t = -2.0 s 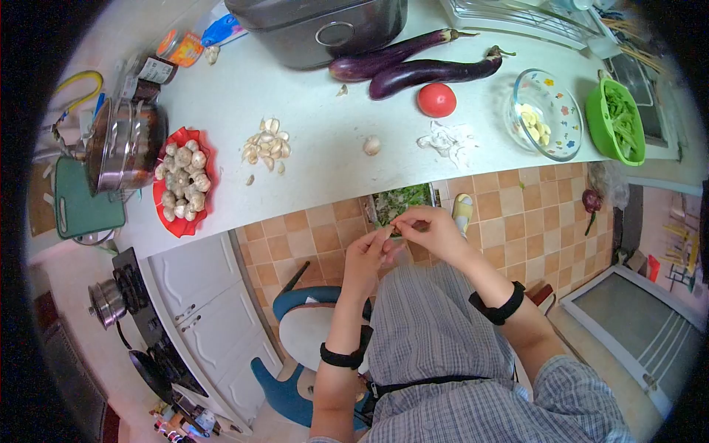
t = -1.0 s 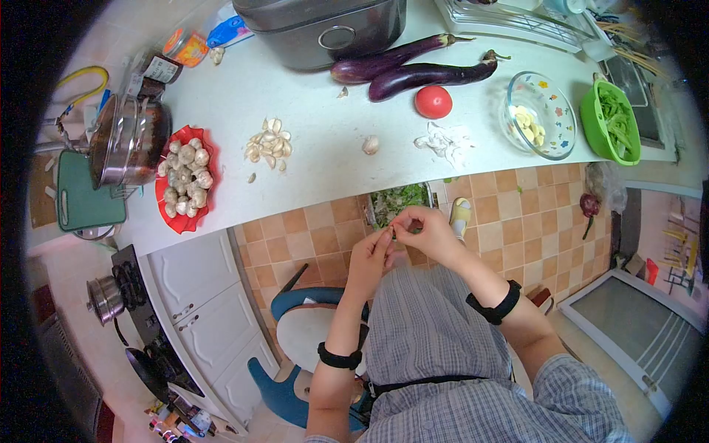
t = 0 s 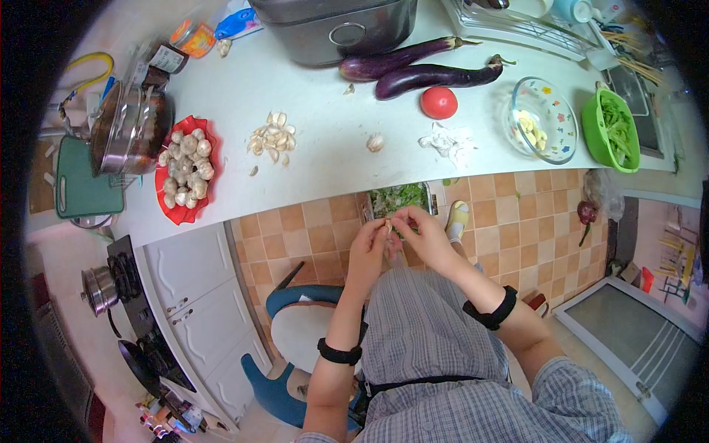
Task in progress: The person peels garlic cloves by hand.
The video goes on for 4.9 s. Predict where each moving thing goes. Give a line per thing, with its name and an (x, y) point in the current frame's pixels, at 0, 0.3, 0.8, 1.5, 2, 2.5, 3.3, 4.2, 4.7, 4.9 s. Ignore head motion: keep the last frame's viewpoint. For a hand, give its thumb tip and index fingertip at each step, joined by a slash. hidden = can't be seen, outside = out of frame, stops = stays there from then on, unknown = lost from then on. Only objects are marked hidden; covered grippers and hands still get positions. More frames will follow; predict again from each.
small pale garlic clove: (389, 224) (384, 228) (389, 227) (379, 228) (386, 228) (391, 232) (391, 235) (398, 236) (399, 227) (396, 227)
right hand: (396, 223)/(397, 221) (397, 229)/(397, 227) (395, 241)/(398, 237) (397, 256)/(400, 248) (392, 238)/(389, 233) (394, 240)/(392, 233) (395, 241)/(388, 237) (404, 237)/(399, 231) (408, 227)/(399, 219) (406, 227)/(397, 217)

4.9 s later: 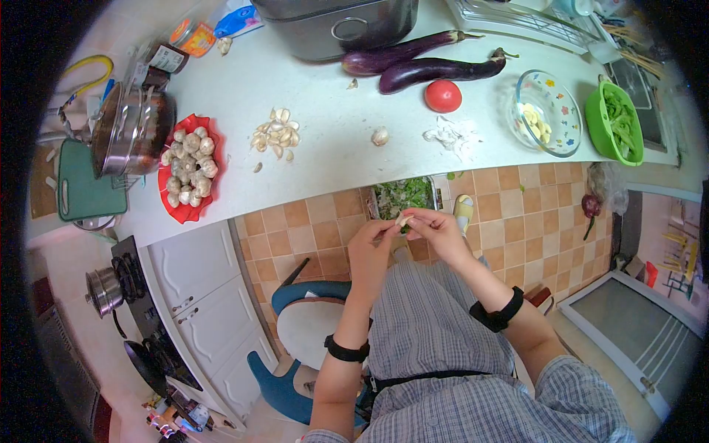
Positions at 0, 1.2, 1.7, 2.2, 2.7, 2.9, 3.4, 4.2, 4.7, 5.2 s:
small pale garlic clove: (402, 221) (401, 236) (399, 235) (408, 224) (401, 222) (396, 222) (404, 208) stops
left hand: (396, 230)/(394, 223) (396, 233)/(396, 229) (399, 229)/(395, 229) (391, 218)/(394, 212) (392, 227)/(391, 220) (390, 223)/(389, 221) (399, 208)/(395, 205) (391, 210)/(394, 206) (400, 213)/(405, 213) (392, 225)/(390, 225)
right hand: (412, 221)/(403, 211) (405, 236)/(403, 226) (405, 235)/(401, 228) (410, 231)/(405, 219) (408, 223)/(404, 215) (401, 226)/(398, 220) (408, 213)/(405, 207) (411, 205)/(400, 202) (417, 206)/(408, 210) (413, 198)/(408, 210)

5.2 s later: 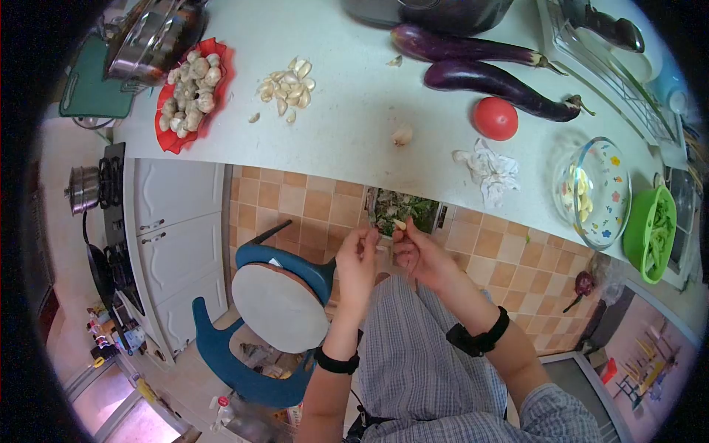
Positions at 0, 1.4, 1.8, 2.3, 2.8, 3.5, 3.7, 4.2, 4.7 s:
small pale garlic clove: (400, 225) (400, 239) (398, 236) (389, 235) (382, 232) (398, 238) (400, 236) (415, 256) hidden
left hand: (376, 239)/(375, 237) (376, 233)/(377, 219) (398, 247)/(396, 232) (385, 241)/(388, 223) (378, 238)/(378, 225) (388, 248)/(391, 233) (382, 247)/(383, 236) (401, 258)/(406, 253) (360, 243)/(365, 231)
right hand: (412, 219)/(400, 230) (410, 233)/(402, 237) (409, 235)/(402, 236) (405, 234)/(394, 233) (394, 243)/(389, 233) (410, 237)/(398, 230) (413, 235)/(403, 227) (425, 249)/(419, 242) (623, 229)/(635, 211)

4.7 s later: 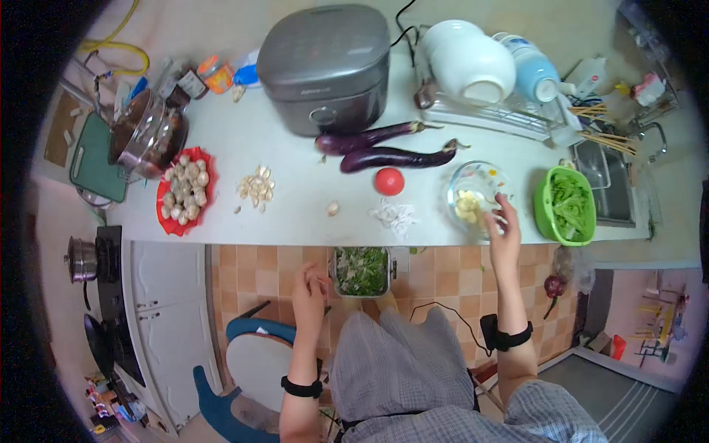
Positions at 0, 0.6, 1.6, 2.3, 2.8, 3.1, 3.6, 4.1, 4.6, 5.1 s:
partial garlic bulb: (333, 207) (335, 208) (336, 257) (321, 259) (326, 256) (326, 261) (330, 265) (325, 271) (321, 270) (333, 272)
left hand: (316, 277)/(318, 270) (346, 218)/(341, 200) (325, 269)/(327, 255) (308, 270)/(316, 260) (318, 267)/(312, 247) (316, 271)/(308, 253) (315, 279)/(309, 259) (304, 282)/(313, 269) (296, 283)/(307, 273) (300, 281)/(313, 273)
right hand: (491, 214)/(498, 198) (463, 284)/(459, 275) (337, 273)/(334, 256) (319, 272)/(317, 262) (319, 259)/(318, 256) (320, 259)/(317, 257) (326, 257)/(321, 261) (309, 263)/(308, 266) (310, 261)/(304, 267) (317, 261)/(318, 266)

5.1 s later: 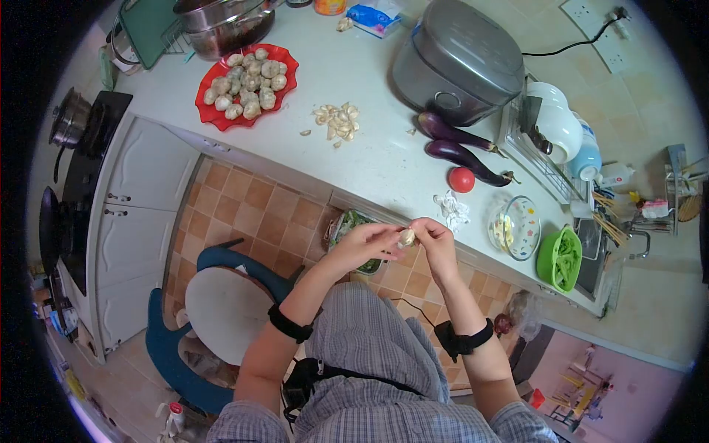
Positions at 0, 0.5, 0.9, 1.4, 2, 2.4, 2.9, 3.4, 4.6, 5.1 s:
left hand: (396, 235)/(404, 232) (398, 241)/(401, 230) (400, 242)/(396, 226) (401, 242)/(400, 227) (402, 245)/(404, 224) (404, 246)/(408, 228) (406, 247)/(409, 221) (404, 249)/(409, 223) (404, 237)/(402, 222) (401, 234)/(402, 221)
right hand: (415, 222)/(408, 226) (417, 220)/(408, 217) (405, 239)/(403, 221) (419, 231)/(409, 222) (410, 233)/(403, 219) (422, 227)/(403, 225) (416, 235)/(412, 212) (409, 234)/(403, 220) (419, 217)/(401, 216) (419, 222)/(404, 216)

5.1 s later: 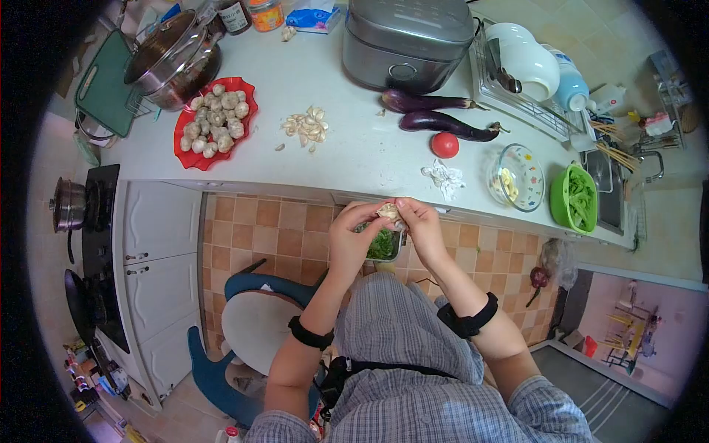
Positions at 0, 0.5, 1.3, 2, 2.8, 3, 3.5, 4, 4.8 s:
partial garlic bulb: (388, 210) (376, 214) (387, 217) (382, 199) (384, 184) (384, 190) (364, 185) (381, 194) (388, 224)
unpeeled garlic clove: hidden hidden hidden (397, 198) (386, 186) stops
left hand: (384, 218)/(381, 205) (372, 222)/(371, 206) (385, 224)/(387, 209) (377, 205)/(384, 194) (376, 187)/(380, 181) (380, 191)/(382, 186) (358, 183)/(361, 182) (377, 195)/(379, 190) (384, 225)/(385, 219)
right hand: (399, 201)/(385, 200) (397, 228)/(395, 212) (396, 216)/(390, 208) (407, 191)/(393, 191) (386, 188)/(385, 180) (392, 194)/(390, 188) (410, 175)/(409, 167) (384, 201)/(385, 187) (390, 230)/(393, 222)

